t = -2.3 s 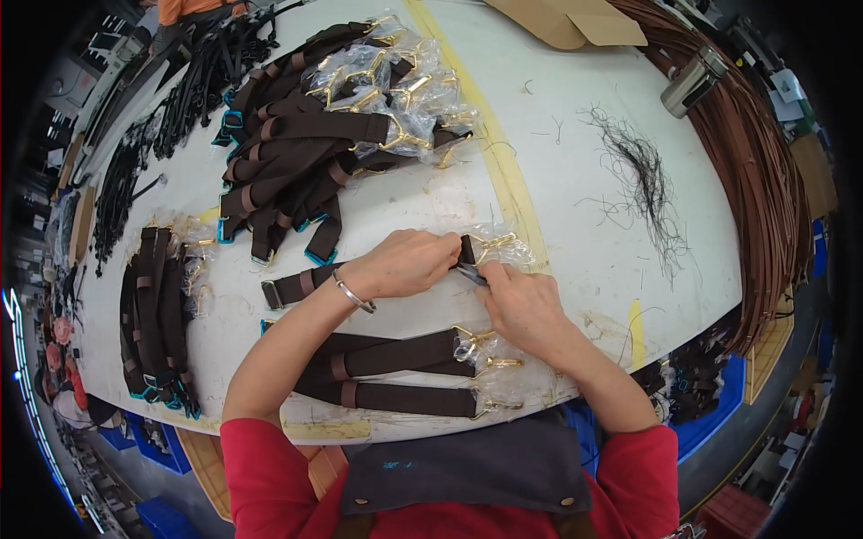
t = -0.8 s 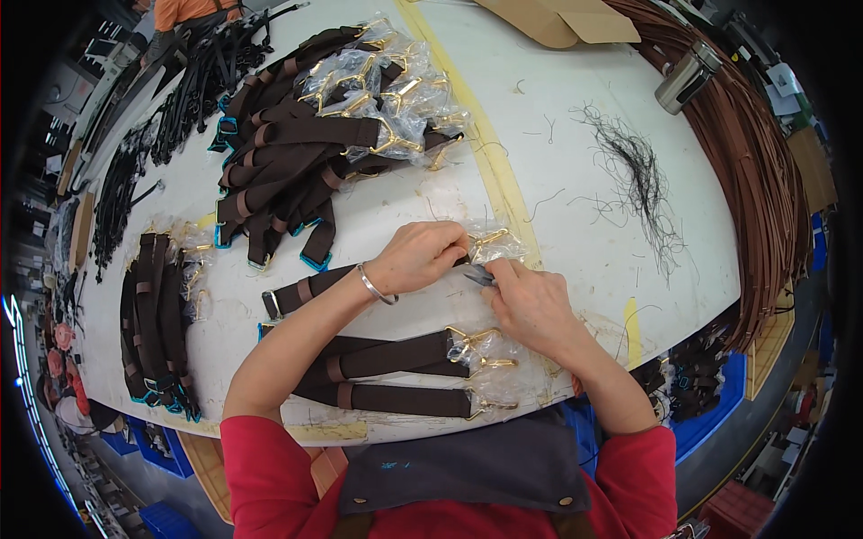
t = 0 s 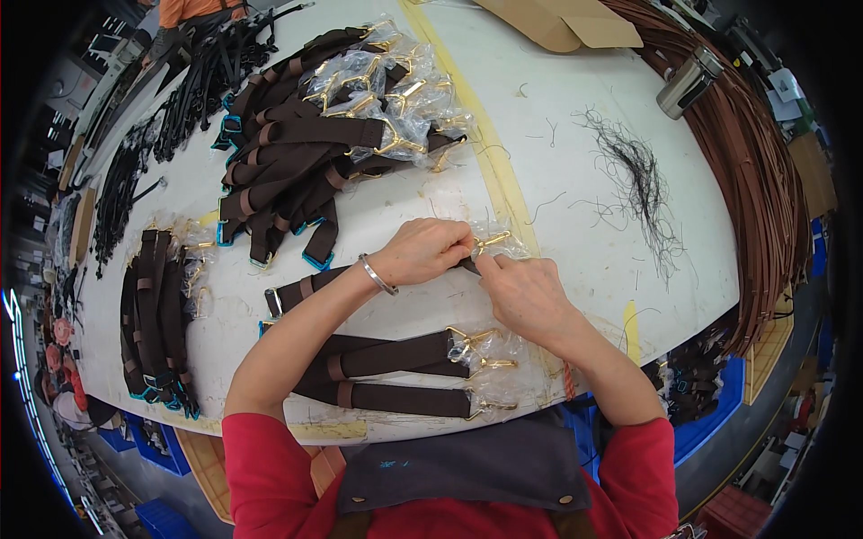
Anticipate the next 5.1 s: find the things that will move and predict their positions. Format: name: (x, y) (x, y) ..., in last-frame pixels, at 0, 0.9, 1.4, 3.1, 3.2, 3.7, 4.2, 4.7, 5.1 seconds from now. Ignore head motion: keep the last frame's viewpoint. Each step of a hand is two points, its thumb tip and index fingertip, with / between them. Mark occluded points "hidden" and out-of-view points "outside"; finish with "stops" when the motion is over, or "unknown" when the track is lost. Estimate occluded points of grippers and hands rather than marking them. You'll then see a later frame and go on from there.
metal thread snips: (472, 267) (552, 213) (532, 251) (461, 223) (469, 250) (483, 308) (491, 205) (468, 264) (487, 245)
brown strap with gold clasp: (371, 274) (371, 240) (359, 342) (359, 365) stops
brown strap with gold clasp: (317, 131) (317, 131) (317, 131) (263, 176) (274, 217) (283, 245) (309, 265) (339, 280) (341, 286)
left hand: (465, 251)/(460, 249) (340, 261)/(341, 244) (358, 385)/(349, 317) (243, 201)/(251, 185) (257, 217)/(259, 203) (314, 254)/(278, 242) (341, 280)/(323, 239) (367, 305)/(380, 258) (403, 266)/(409, 249)
right hand: (500, 285)/(494, 274) (533, 228)/(542, 237) (508, 264)/(506, 246) (460, 243)/(467, 223) (466, 261)/(474, 240) (469, 338)/(461, 298) (469, 237)/(462, 224) (472, 266)/(461, 238) (481, 259)/(488, 238)

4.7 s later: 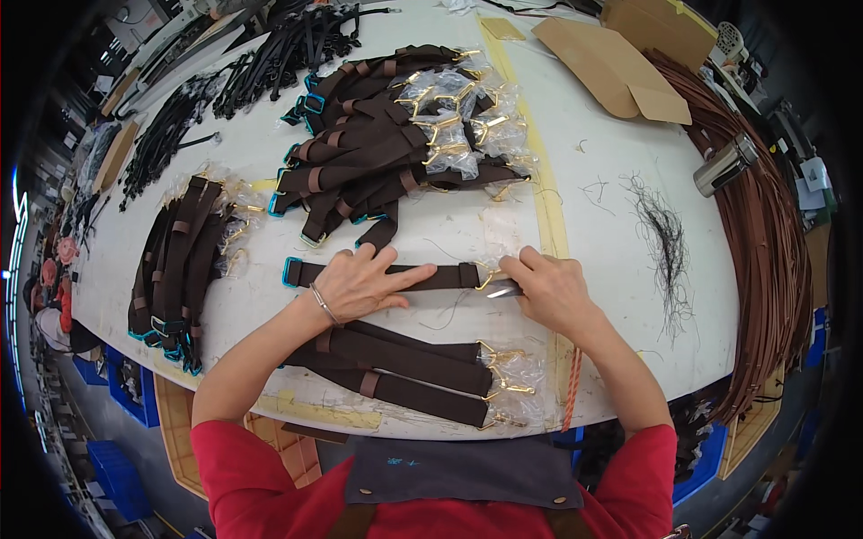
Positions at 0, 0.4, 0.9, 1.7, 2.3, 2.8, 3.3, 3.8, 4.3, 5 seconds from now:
metal thread snips: (507, 288) (528, 275) (495, 266) (479, 267) (475, 286) (503, 304) (486, 288) (494, 287) (505, 268) (501, 279)
brown strap with gold clasp: (384, 276) (384, 282) (386, 285) (387, 291) (387, 290) (387, 296) (384, 296) (384, 294) (384, 295) (385, 288)
left hand: (404, 306)/(428, 265) (447, 277)/(457, 263) (461, 280)/(460, 272) (447, 320)/(454, 298) (445, 315)/(447, 288) (443, 317)/(443, 311) (438, 323)/(445, 308) (451, 318)/(446, 309) (456, 318)/(459, 304) (453, 288)/(454, 285)
right hand: (510, 291)/(506, 264) (521, 286)/(530, 268) (502, 279)/(500, 265) (485, 291)/(471, 291) (470, 311)/(474, 311) (494, 309)/(496, 301) (484, 304)/(469, 301) (489, 300)/(483, 295) (504, 273)/(495, 267) (509, 285)/(506, 269)

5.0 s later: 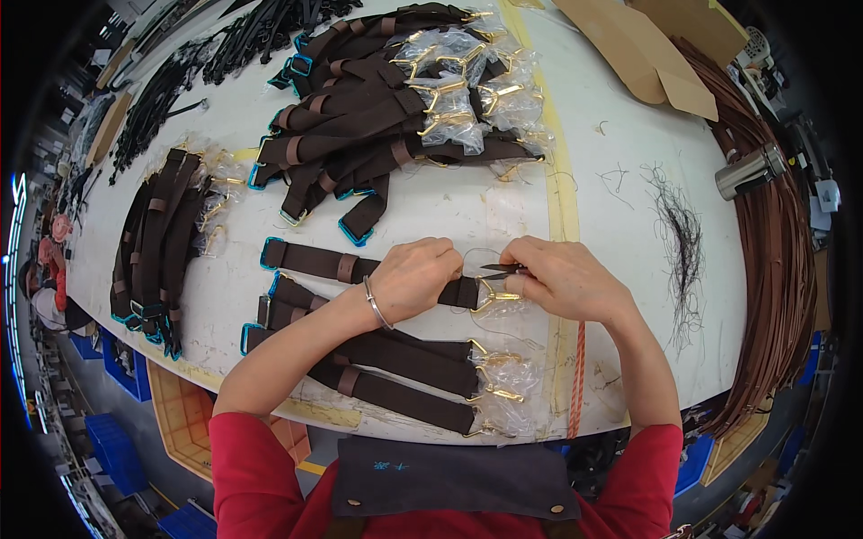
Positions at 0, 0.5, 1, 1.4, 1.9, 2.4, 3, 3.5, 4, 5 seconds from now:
metal thread snips: (504, 271) (492, 272) (488, 275) (484, 276) (479, 277) (520, 266) (517, 292) (493, 294) stops
left hand: (449, 276)/(450, 273) (456, 272)/(456, 268) (457, 271)/(457, 266) (452, 259)/(450, 254) (452, 258)/(449, 253) (460, 244)/(454, 241) (477, 283)/(484, 274) (471, 276)/(482, 274) (482, 271)/(493, 261) (460, 285)/(458, 280)
right hand: (512, 279)/(510, 259) (499, 281)/(496, 271) (498, 282)/(494, 272) (495, 282)/(491, 271) (489, 283)/(489, 272) (531, 279)/(535, 267) (518, 309)/(532, 291) (499, 311)/(515, 297) stops

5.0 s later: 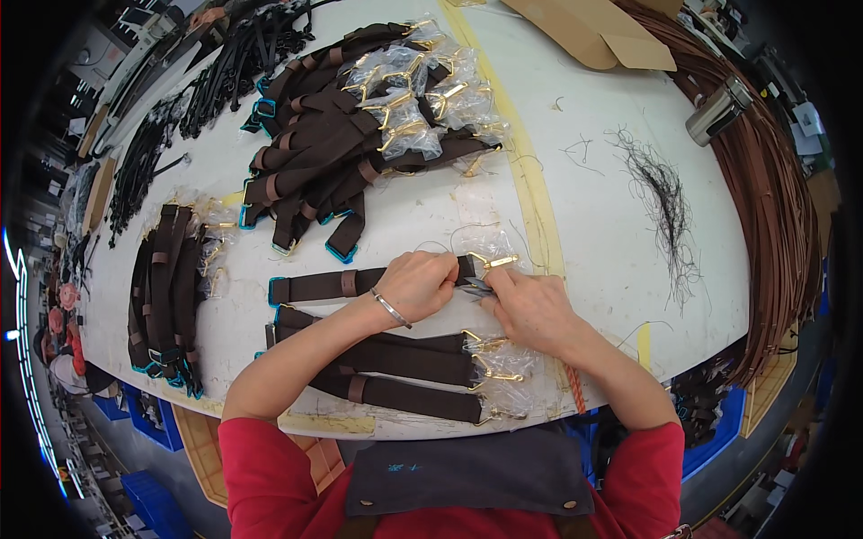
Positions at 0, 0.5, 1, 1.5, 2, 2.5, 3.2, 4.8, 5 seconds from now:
metal thread snips: (479, 287) (476, 287) (519, 260) (500, 239) (502, 232) (521, 254) (510, 214) (473, 248) (472, 249)
brown strap with gold clasp: (374, 280) (374, 280) (381, 278) (390, 274) (380, 272) (373, 272) (376, 284) stops
left hand: (448, 283)/(445, 278) (448, 281)/(446, 278) (437, 264)/(439, 226) (383, 294)/(390, 258) (384, 289)/(391, 260) (397, 274)/(402, 262) (405, 268)/(390, 262) (445, 252)/(447, 257) (446, 252)/(448, 259)
right hand: (487, 302)/(500, 286) (490, 300)/(495, 287) (500, 275)/(512, 254) (493, 252)/(500, 238) (493, 245)/(500, 235) (503, 263)/(508, 239) (521, 222)/(524, 213) (491, 247)/(481, 237) (489, 247)/(481, 240)

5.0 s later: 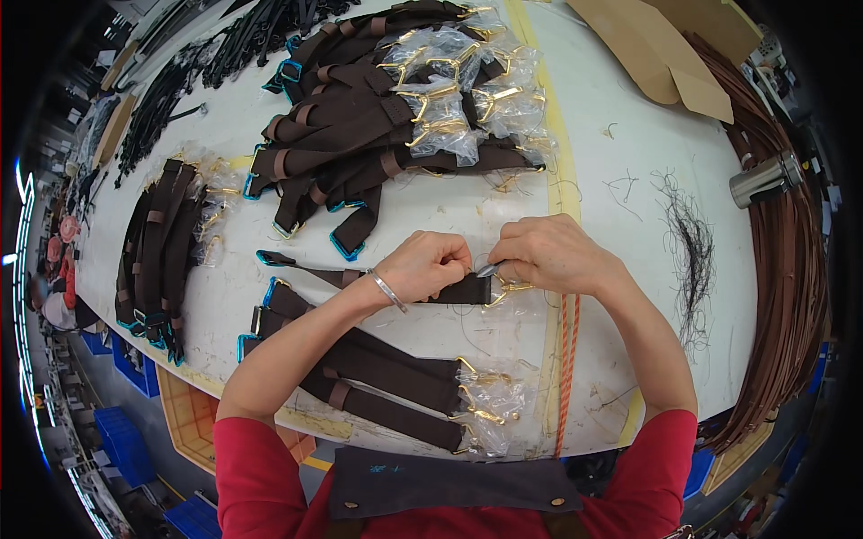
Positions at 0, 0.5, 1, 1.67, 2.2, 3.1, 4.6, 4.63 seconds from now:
metal thread snips: (488, 269) (487, 268) (489, 268) (496, 314) (488, 307) (501, 324) (546, 279) (564, 270)
brown strap with gold clasp: (378, 282) (377, 282) (379, 277) (381, 277) (381, 276) (382, 268) (385, 257) (393, 252)
left hand: (460, 268)/(461, 275) (459, 268)/(460, 276) (461, 268)/(461, 273) (474, 249)/(471, 260) (478, 248)/(474, 261) (463, 305)/(466, 282) (389, 278)/(390, 246) (380, 273)/(383, 242)
right hand: (507, 272)/(500, 262) (506, 269)/(499, 262) (504, 271)/(498, 261) (501, 330)/(516, 318) (493, 321)/(509, 316) (503, 337)/(521, 330) (556, 291)/(565, 276) (563, 284)/(572, 271)

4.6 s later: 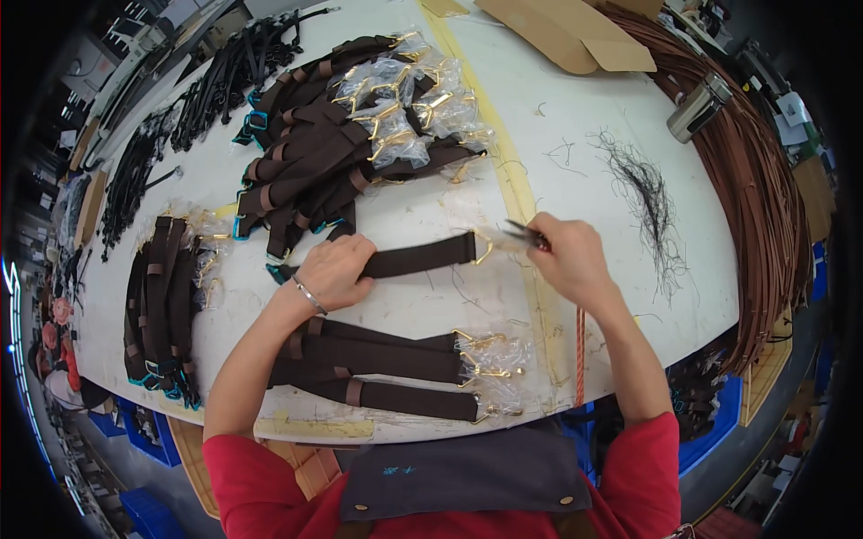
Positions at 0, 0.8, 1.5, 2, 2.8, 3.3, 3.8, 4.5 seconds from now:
metal thread snips: (527, 236) (433, 257) (515, 233) (456, 186) (508, 253) (490, 264) (476, 245) (462, 262)
brown strap with gold clasp: (378, 264) (359, 344) (366, 342) stops
brown strap with gold clasp: hidden hidden (194, 155) (302, 174) (363, 283) stops
brown strap with gold clasp: (302, 178) (302, 178) (302, 178) (307, 199) (311, 231) stops
left hand: (370, 282)/(366, 254) (363, 382)/(356, 329) outside (338, 194)/(330, 161) (380, 293)/(391, 268) (451, 257)/(449, 241) (444, 258)/(438, 261) (441, 256)/(437, 259)
right hand: (530, 248)/(535, 235) (444, 255)/(443, 239) (518, 237)/(507, 211) (455, 194)/(440, 166) (501, 264)/(503, 240) (492, 274)/(492, 261) (485, 253)/(481, 240) (477, 263)/(473, 255)

